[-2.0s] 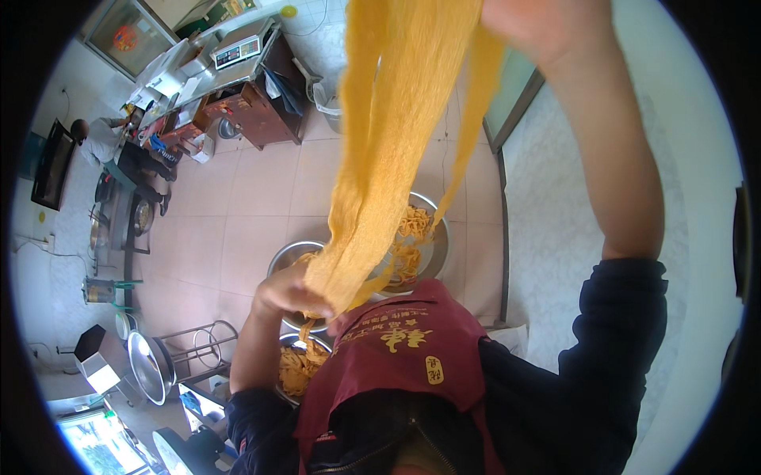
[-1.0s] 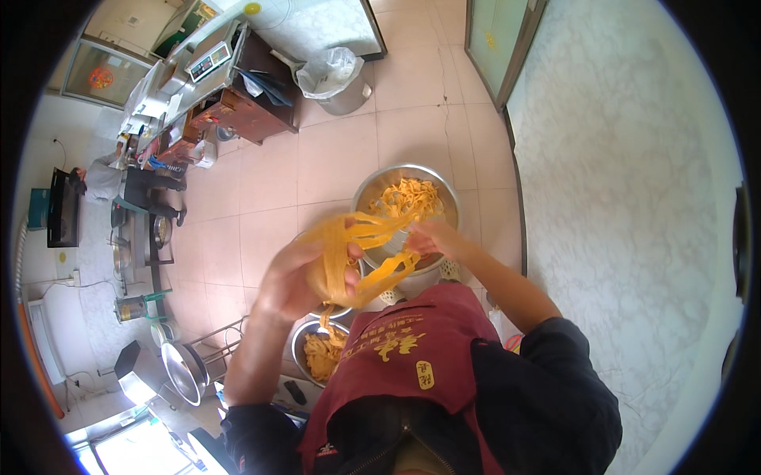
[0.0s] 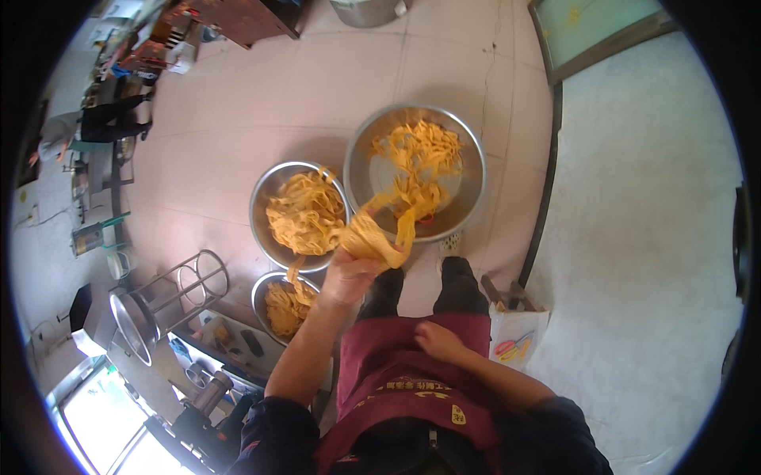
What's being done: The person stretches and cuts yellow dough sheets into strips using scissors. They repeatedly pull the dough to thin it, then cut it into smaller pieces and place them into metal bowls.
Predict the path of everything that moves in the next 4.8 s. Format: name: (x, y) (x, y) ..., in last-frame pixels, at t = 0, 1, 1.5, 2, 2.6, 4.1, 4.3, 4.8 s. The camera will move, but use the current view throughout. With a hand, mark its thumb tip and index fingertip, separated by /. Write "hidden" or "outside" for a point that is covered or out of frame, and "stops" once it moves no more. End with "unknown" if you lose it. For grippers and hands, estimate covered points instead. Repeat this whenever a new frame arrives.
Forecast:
red and yellow handled scissors: (427, 220) (427, 220) (424, 223) (444, 231) (409, 217) (429, 205) (413, 217) (417, 199)
bundle of long yellow dough sheets: (383, 232) (385, 201) (380, 192) (384, 183) (406, 199) (396, 206) (405, 198) (397, 199)
left hand: (376, 265)/(369, 215) (368, 215)/(358, 198) (381, 196)/(369, 170) (365, 180)/(353, 160) (407, 209)/(390, 179) (396, 204)/(391, 202) (403, 213)/(399, 213) (401, 201)/(402, 195)
right hand: (415, 341)/(417, 333) (432, 237)/(432, 235) (430, 220)/(431, 215) (446, 240)/(437, 238) (403, 228)/(389, 203) (424, 211)/(415, 205) (414, 228)/(402, 215) (407, 207)/(405, 196)

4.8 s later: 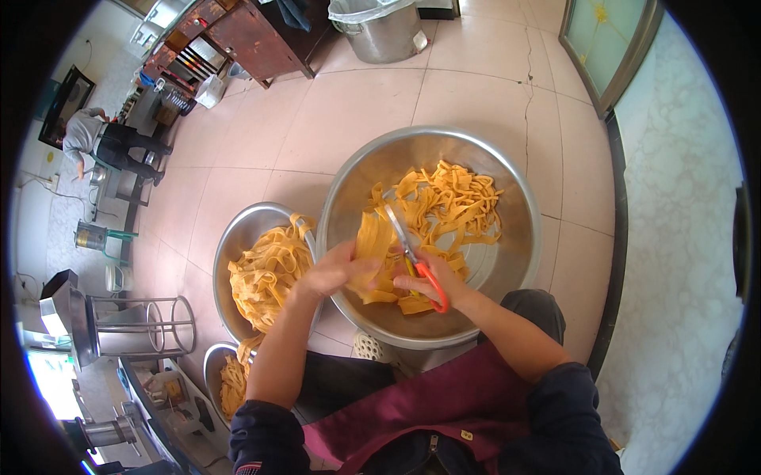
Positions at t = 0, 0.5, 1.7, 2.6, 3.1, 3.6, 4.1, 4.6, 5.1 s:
red and yellow handled scissors: (414, 260) (441, 234) (438, 238) (421, 272) (436, 238) (415, 280) (423, 258) (446, 234) (419, 274)
bundle of long yellow dough sheets: (375, 255) (401, 247) (412, 243) (386, 268) (411, 243) (372, 235) (389, 258) (414, 242) (375, 235)
left hand: (378, 257)/(387, 252) (404, 273)/(401, 264) (430, 291)/(429, 260) (395, 286)/(392, 270) (429, 293)/(424, 280) (375, 247)/(367, 255) (397, 274)/(390, 276) (432, 292)/(427, 257) (375, 239)/(376, 224)
right hand: (395, 273)/(395, 254) (425, 236)/(423, 244) (418, 254)/(420, 246) (406, 289)/(411, 282) (415, 257)/(416, 248) (415, 296)/(397, 273) (405, 276)/(404, 259) (423, 250)/(423, 226) (420, 292)/(398, 270)

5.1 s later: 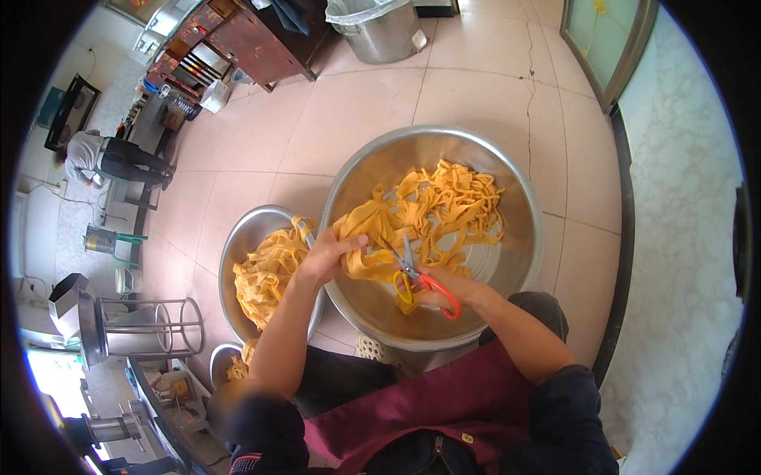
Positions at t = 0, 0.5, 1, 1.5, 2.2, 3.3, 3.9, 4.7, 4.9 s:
red and yellow handled scissors: (415, 275) (416, 281) (436, 239) (427, 256) (418, 268) (415, 281) (426, 264) (443, 246) (417, 285)
bundle of long yellow dough sheets: (369, 237) (384, 273) (406, 234) (378, 254) (389, 271) (373, 240) (394, 265) (394, 247) (367, 244)
left hand: (367, 241)/(371, 226) (390, 297)/(395, 287) (419, 266)/(414, 231) (374, 239)/(374, 244) (397, 285)/(391, 287) (379, 256)/(380, 248) (404, 280)/(406, 264) (383, 246)/(381, 251) (369, 241)/(363, 252)
right hand: (416, 294)/(394, 272) (404, 294)/(405, 289) (412, 261)/(416, 241) (419, 269)/(407, 256) (404, 284)/(401, 267) (424, 300)/(401, 280) (413, 284)/(412, 264) (429, 252)/(424, 248) (416, 298)/(399, 275)

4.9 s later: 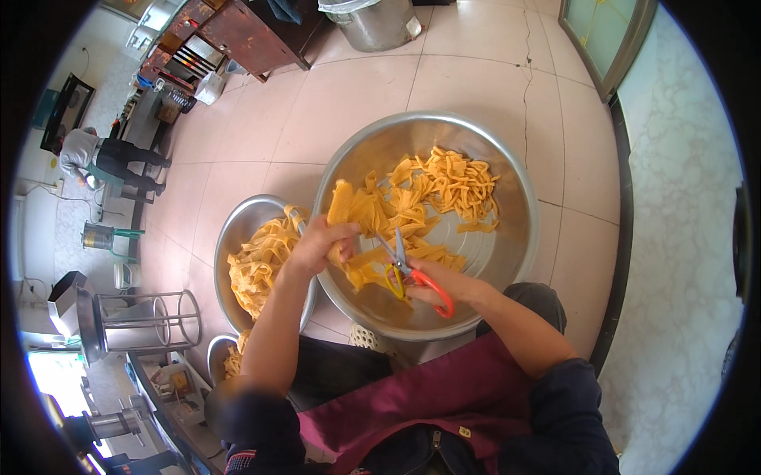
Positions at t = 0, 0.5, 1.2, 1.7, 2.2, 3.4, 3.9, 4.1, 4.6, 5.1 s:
red and yellow handled scissors: (408, 273) (410, 267) (433, 223) (405, 269) (413, 257) (415, 250) (414, 262) (420, 244) (436, 221) (419, 246)
bundle of long yellow dough sheets: (356, 232) (376, 260) (401, 233) (364, 227) (373, 252) (361, 228) (379, 253) (376, 248) (408, 228) (370, 240)
left hand: (358, 229)/(352, 240) (384, 271)/(380, 271) (413, 271)/(408, 257) (368, 246)/(362, 252) (383, 267)/(380, 267) (355, 224)/(359, 223) (380, 270)/(382, 268) (378, 245)/(388, 240) (419, 262)/(421, 245) (364, 230)/(367, 230)
right hand: (407, 287)/(389, 263) (398, 277)/(399, 267) (412, 231)/(411, 231) (412, 290)/(390, 259) (398, 272)/(400, 258) (414, 269)/(399, 245) (403, 274)/(404, 269) (401, 256)/(406, 249) (415, 232)/(413, 232) (411, 257)/(406, 249)

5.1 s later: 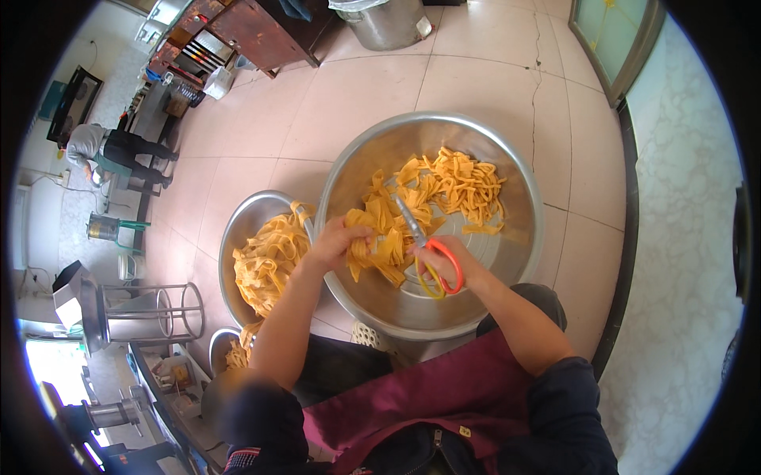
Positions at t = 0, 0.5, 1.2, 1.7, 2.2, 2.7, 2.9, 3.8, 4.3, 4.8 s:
red and yellow handled scissors: (424, 246) (413, 269) (421, 236) (447, 225) (409, 271) (419, 259) (436, 245) (440, 247) (451, 234) (432, 281)
bundle of long yellow dough sheets: (376, 237) (380, 256) (406, 234) (413, 230) (376, 228) (390, 242) (392, 233) (394, 225) stops
left hand: (371, 227)/(373, 228) (394, 269)/(391, 270) (404, 248)/(403, 224) (406, 258)/(407, 259) (363, 232)/(362, 240) (391, 255)/(390, 258) (387, 248)/(387, 234) (378, 237)/(384, 220) (369, 219)/(375, 211) (373, 221)/(376, 208)
right hand: (416, 257)/(411, 248) (406, 282)/(394, 264) (404, 251)/(407, 243) (434, 216)/(427, 221) (413, 289)/(391, 270) (406, 260)/(405, 273) (420, 244)/(424, 258) (422, 248)/(423, 255) (436, 236)/(433, 234) (438, 284)/(440, 275)

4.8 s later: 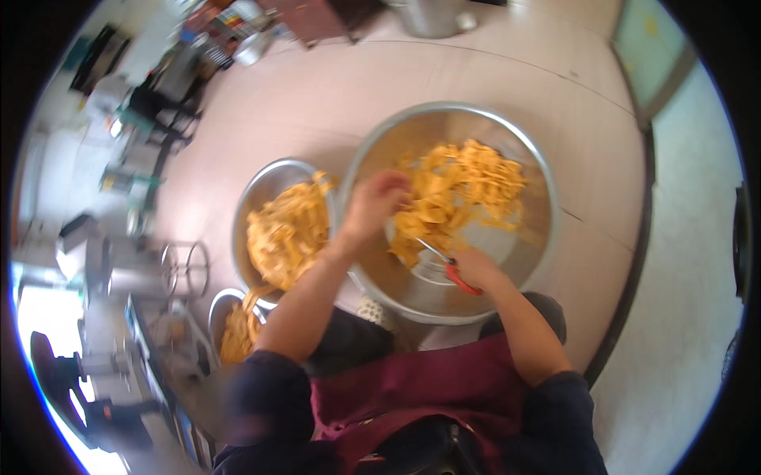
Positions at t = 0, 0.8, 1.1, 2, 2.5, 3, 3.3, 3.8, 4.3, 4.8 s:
red and yellow handled scissors: (449, 265) (466, 285) (473, 283) (451, 286) (451, 286) (451, 286) (451, 286) (451, 286) (451, 286) (465, 287)
long yellow dough strip: (252, 297) (252, 297) (252, 297) (235, 299) (238, 293) (233, 301) (225, 297) (255, 305) (234, 291) (225, 296)
left hand: (407, 194)/(411, 182) (277, 349)/(277, 345) (258, 317)/(247, 312) (239, 309)/(238, 303) (228, 297)/(235, 296) (223, 319)/(228, 308) (217, 311)/(223, 306) (255, 333)/(252, 335) (223, 308)/(224, 300) (218, 305)/(221, 313)
right hand: (453, 269)/(456, 261) (465, 282)/(458, 271) (468, 271)/(466, 264) (296, 274)/(296, 266) (256, 290)/(246, 277) (249, 284)/(248, 284) (242, 280)/(242, 283) (265, 293)/(265, 288) (478, 259)/(480, 256) (467, 287)/(474, 277)

